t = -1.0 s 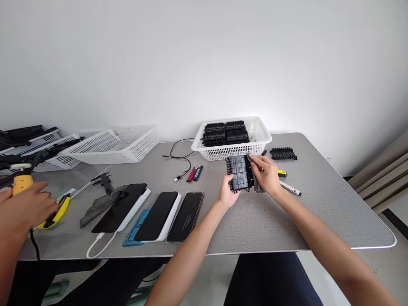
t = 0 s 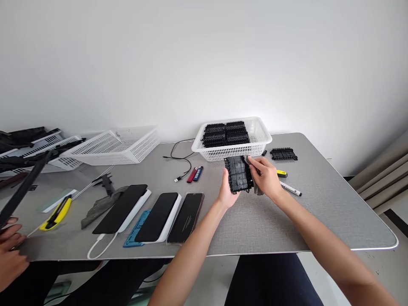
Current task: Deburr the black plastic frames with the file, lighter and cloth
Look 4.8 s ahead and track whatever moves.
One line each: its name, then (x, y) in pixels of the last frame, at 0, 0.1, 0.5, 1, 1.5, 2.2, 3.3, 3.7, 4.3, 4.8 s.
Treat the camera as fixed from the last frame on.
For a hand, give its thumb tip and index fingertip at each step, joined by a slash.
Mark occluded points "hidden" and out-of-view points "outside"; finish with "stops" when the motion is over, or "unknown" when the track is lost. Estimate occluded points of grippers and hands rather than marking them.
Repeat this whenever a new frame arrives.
black plastic frame: (238, 173) (237, 173) (229, 169) (234, 173) (232, 171) (228, 169) (233, 170) (231, 170) (228, 168) (237, 174)
grey cloth: (258, 184) (257, 187) (256, 187) (254, 192) (267, 196) (265, 192) (250, 195) (246, 194) (242, 191) (255, 191)
left hand: (226, 167)/(242, 166) (223, 166)/(239, 164) (216, 164)/(232, 161) (223, 166)/(236, 164) (219, 165)/(235, 164) (215, 164)/(229, 161) (220, 166)/(234, 162) (221, 168)/(235, 165) (216, 167)/(229, 160) (227, 168)/(240, 165)
right hand: (253, 166)/(246, 157) (250, 170)/(243, 162) (252, 172)/(243, 169) (248, 177)/(237, 169) (251, 186)/(240, 189) (251, 177)/(241, 175) (246, 183)/(240, 186) (242, 178)/(239, 170) (243, 183)/(235, 180) (251, 171)/(242, 168)

